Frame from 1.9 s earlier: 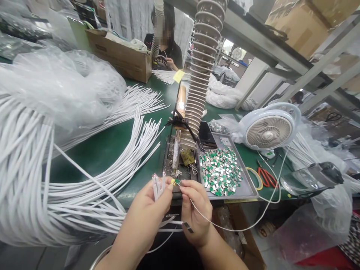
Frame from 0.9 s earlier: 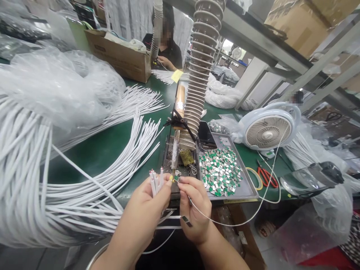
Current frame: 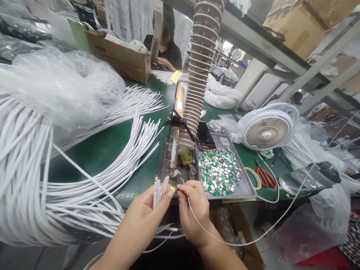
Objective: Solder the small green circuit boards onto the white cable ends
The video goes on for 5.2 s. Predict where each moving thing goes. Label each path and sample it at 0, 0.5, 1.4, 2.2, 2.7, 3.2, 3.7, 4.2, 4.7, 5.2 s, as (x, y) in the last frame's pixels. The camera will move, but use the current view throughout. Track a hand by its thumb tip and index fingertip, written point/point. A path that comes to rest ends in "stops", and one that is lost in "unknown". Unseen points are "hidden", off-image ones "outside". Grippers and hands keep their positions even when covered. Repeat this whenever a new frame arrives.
bunch of white cables: (159, 192) (157, 193) (159, 192) (156, 190) (157, 184) (155, 180) (153, 179) (153, 179) (155, 188) (148, 208)
solder wire: (247, 244) (244, 234) (243, 220) (240, 208) (242, 214) (241, 213) (241, 213) (241, 212) (241, 213) (246, 227)
small green circuit board: (175, 190) (174, 188) (174, 188) (174, 184) (175, 180) (173, 176) (171, 174) (171, 174) (172, 182) (180, 202)
left hand: (175, 190)/(173, 198) (174, 191)/(173, 197) (175, 193)/(172, 199) (173, 188)/(170, 194) (173, 183)/(172, 187) (173, 177)/(171, 182) (172, 177)/(169, 184) (172, 177)/(169, 186) (172, 186)/(169, 193) (167, 202)/(170, 217)
right hand: (184, 193)/(175, 188) (186, 197)/(177, 190) (181, 195)/(172, 193) (189, 194)/(179, 193) (187, 192)/(178, 191) (185, 187)/(177, 184) (183, 188)/(175, 184) (182, 187)/(174, 183) (184, 194)/(174, 191) (194, 212)/(184, 206)

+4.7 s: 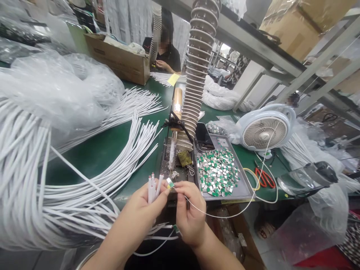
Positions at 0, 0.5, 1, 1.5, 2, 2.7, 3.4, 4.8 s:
bunch of white cables: (154, 190) (147, 210) (140, 202) (147, 201) (152, 198) (151, 204) (150, 207) (148, 192)
solder wire: (239, 214) (244, 227) (267, 213) (259, 189) (258, 225) (244, 215) (239, 220) (237, 223)
small green circuit board: (170, 184) (178, 204) hidden hidden hidden hidden hidden hidden
small green circuit board: hidden hidden hidden hidden (190, 191) (174, 194) (172, 196) (172, 182)
left hand: (170, 188)/(167, 195) (165, 203)/(168, 219) (162, 194)/(164, 200) (165, 195)/(159, 215) (169, 191)/(171, 198) (170, 196)/(171, 198) (170, 197)/(171, 198) (172, 186)/(169, 188)
right hand: (182, 195)/(172, 192) (193, 213)/(182, 207) (214, 174)/(206, 172) (205, 169)/(199, 169) (194, 189)/(191, 191) (182, 187)/(181, 189) (178, 190)/(179, 196) (182, 197)/(174, 191)

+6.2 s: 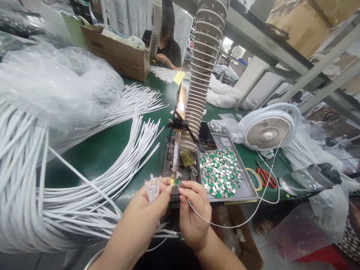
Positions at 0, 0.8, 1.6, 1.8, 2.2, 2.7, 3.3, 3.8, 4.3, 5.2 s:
bunch of white cables: (153, 190) (153, 188) (155, 190) (153, 191) (153, 194) (155, 196) (153, 188) (151, 186) (149, 186) (148, 219)
solder wire: (243, 224) (243, 221) (242, 221) (244, 231) (245, 227) (246, 225) (243, 211) (241, 209) (240, 208) (251, 230)
small green circuit board: (177, 182) (177, 181) (176, 184) (178, 186) (176, 193) (178, 188) (177, 181) (174, 178) (173, 178) (181, 203)
left hand: (176, 186)/(172, 186) (173, 184)/(173, 185) (177, 186)/(174, 186) (175, 190)/(171, 194) (173, 192)/(174, 198) (175, 194)/(175, 199) (173, 187)/(173, 194) (171, 184)/(170, 190) (172, 185)/(170, 191) (167, 209)/(172, 213)
right hand: (185, 198)/(177, 192) (184, 195)/(177, 188) (185, 198)/(178, 192) (190, 198)/(182, 189) (186, 196)/(179, 194) (193, 198)/(186, 189) (187, 195)/(178, 190) (186, 192)/(178, 187) (183, 192)/(176, 187) (196, 214)/(187, 206)

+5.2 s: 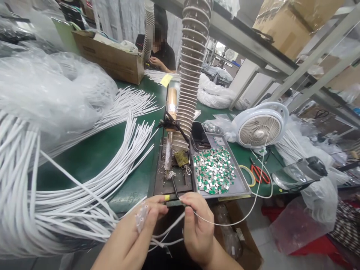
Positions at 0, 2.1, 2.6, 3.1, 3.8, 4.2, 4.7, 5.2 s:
bunch of white cables: (141, 218) hidden hidden hidden (148, 199) (148, 201) (146, 196) (145, 197)
solder wire: (239, 221) (259, 229) (248, 229) (239, 228) (237, 217) (234, 215) (251, 245) (232, 212)
small green circuit board: hidden hidden hidden (174, 201) (171, 193) (171, 194) (172, 190) (169, 189)
right hand: (189, 210)/(179, 203) (172, 213)/(167, 210) unknown

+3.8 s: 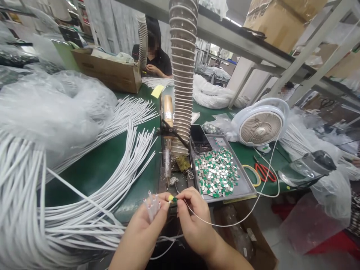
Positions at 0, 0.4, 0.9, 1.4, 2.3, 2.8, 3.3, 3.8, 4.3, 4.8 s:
bunch of white cables: (152, 207) (152, 210) (150, 205) (148, 205) (148, 195) (148, 194) (147, 195) (151, 200) (152, 199) (152, 197)
solder wire: (242, 221) (238, 218) (257, 250) (236, 216) (234, 214) (234, 213) (234, 212) (241, 217) (241, 219) (237, 211)
small green circuit board: (174, 200) (174, 200) (175, 196) (171, 196) (171, 187) (171, 186) (171, 187) (174, 195) (174, 193) (173, 189)
left hand: (170, 200)/(168, 209) (169, 201)/(167, 211) (169, 196)/(164, 207) (170, 196)/(165, 206) (169, 191)/(165, 196) (167, 189)/(165, 191) (169, 188)/(166, 191) (169, 195)/(168, 201) (172, 198)/(172, 202) (171, 195)/(171, 203)
right hand: (182, 201)/(175, 203) (181, 200)/(174, 203) (190, 210)/(186, 195) (183, 207)/(174, 204) (180, 199)/(171, 195) (179, 198)/(170, 193) (179, 198)/(170, 194) (183, 198)/(174, 195) (183, 201)/(174, 191) (186, 198)/(180, 190)

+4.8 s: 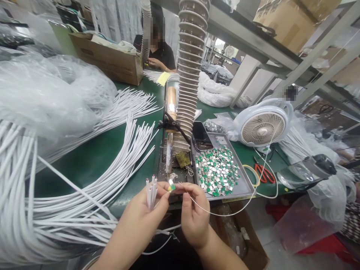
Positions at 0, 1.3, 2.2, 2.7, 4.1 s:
bunch of white cables: (151, 193) (146, 188) (153, 201) (145, 213) (153, 202)
solder wire: (239, 211) (235, 204) (237, 205) (266, 228) (250, 222)
small green circuit board: (172, 185) (167, 179) (171, 192) (195, 217) hidden
left hand: (170, 192)/(170, 199) (166, 187)/(165, 193) (170, 197)/(171, 200) (164, 206)/(169, 208) (169, 197)/(171, 195)
right hand: (186, 196)/(180, 187) (180, 193)/(170, 190) (181, 200)/(171, 198) (204, 199)/(196, 191) (185, 196)/(176, 200)

